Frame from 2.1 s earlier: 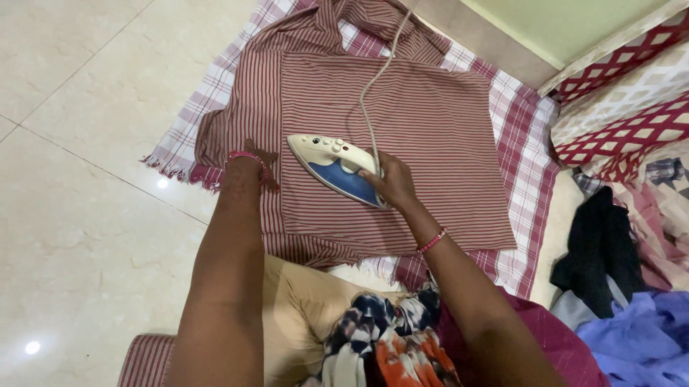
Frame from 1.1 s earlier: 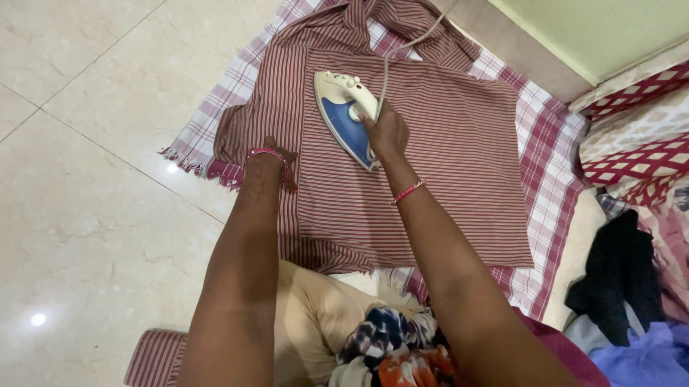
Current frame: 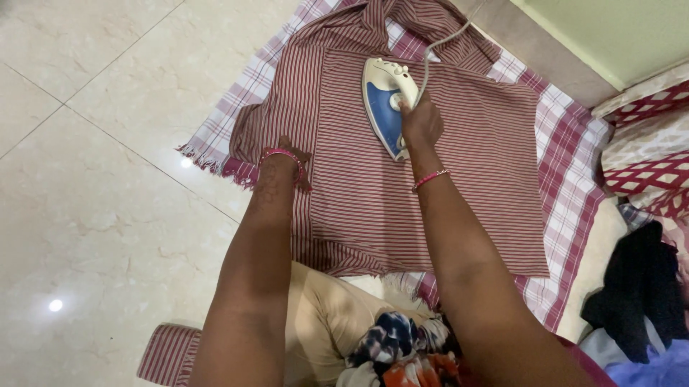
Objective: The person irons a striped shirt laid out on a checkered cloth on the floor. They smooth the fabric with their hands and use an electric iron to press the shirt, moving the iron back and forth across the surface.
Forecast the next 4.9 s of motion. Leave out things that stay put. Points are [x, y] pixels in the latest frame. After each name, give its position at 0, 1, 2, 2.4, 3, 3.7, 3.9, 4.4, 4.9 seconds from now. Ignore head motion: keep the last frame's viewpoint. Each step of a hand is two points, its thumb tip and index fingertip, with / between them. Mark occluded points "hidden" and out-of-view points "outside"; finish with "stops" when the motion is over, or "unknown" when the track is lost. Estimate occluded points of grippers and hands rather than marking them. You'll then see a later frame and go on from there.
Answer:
blue and cream electric iron: [390, 103] [428, 110] [470, 121] [474, 121] [427, 155] [398, 172] [398, 165] [412, 168] [439, 172]
right hand: [400, 106]/[420, 102] [442, 112]/[460, 107] [482, 124]/[498, 120] [486, 127]/[502, 123] [450, 167]/[460, 152] [420, 184]/[432, 166] [417, 174]/[430, 159] [429, 180]/[445, 171] [454, 183]/[470, 176]

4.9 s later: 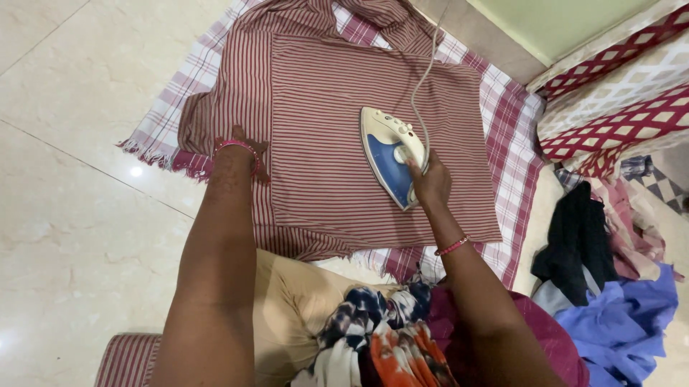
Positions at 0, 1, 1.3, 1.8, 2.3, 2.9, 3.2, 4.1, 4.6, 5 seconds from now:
blue and cream electric iron: [393, 152] [445, 160] [461, 166] [469, 165] [391, 197] [390, 222] [413, 224] [479, 209] [468, 207] [465, 196]
left hand: [266, 188]/[266, 143] [333, 210]/[333, 157] [340, 223]/[336, 155] [329, 225]/[316, 150] [325, 227]/[316, 151] [324, 228]/[316, 153] [325, 229]/[316, 154] [377, 226]/[369, 155] [372, 228]/[366, 158] [371, 227]/[365, 158]
right hand: [408, 162]/[423, 153] [458, 169]/[474, 159] [475, 176]/[491, 168] [484, 176]/[495, 168] [416, 208]/[417, 186] [420, 237]/[410, 209] [446, 237]/[434, 214] [516, 224]/[515, 205] [498, 218]/[497, 197] [490, 209]/[492, 190]

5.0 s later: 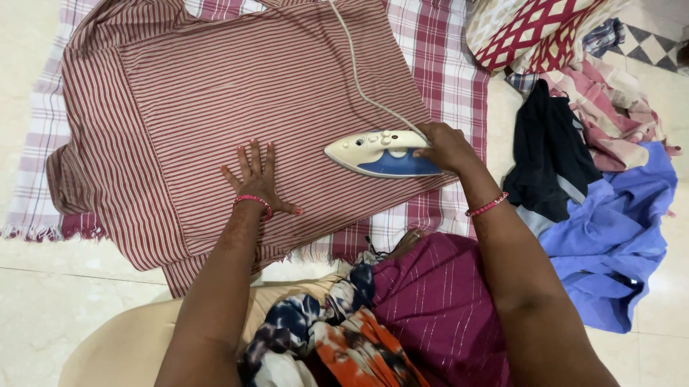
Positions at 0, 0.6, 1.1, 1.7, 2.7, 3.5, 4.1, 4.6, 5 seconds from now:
blue and cream electric iron: [385, 152] [389, 151] [396, 141] [399, 127] [398, 101] [401, 67] [412, 49] [432, 59] [405, 81]
left hand: [299, 216]/[269, 145] [299, 217]/[269, 145] [301, 217]/[270, 144] [301, 215]/[270, 143] [313, 165]/[284, 132] stops
right hand: [415, 157]/[412, 135] [420, 156]/[416, 133] [422, 147]/[425, 123] [419, 143]/[424, 115] [413, 105]/[427, 81] [412, 64]/[434, 45] [424, 44]/[441, 25] [437, 57]/[451, 56] [423, 90]/[436, 78]

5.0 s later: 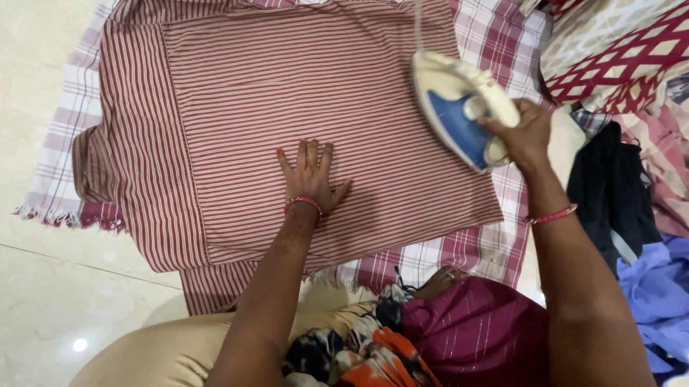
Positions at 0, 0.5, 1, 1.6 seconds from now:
blue and cream electric iron: [463, 108] [422, 117] [402, 70] [412, 65]
right hand: [481, 121]/[497, 109] [436, 126]/[452, 110] [414, 67]/[435, 59] [423, 64]/[443, 52]

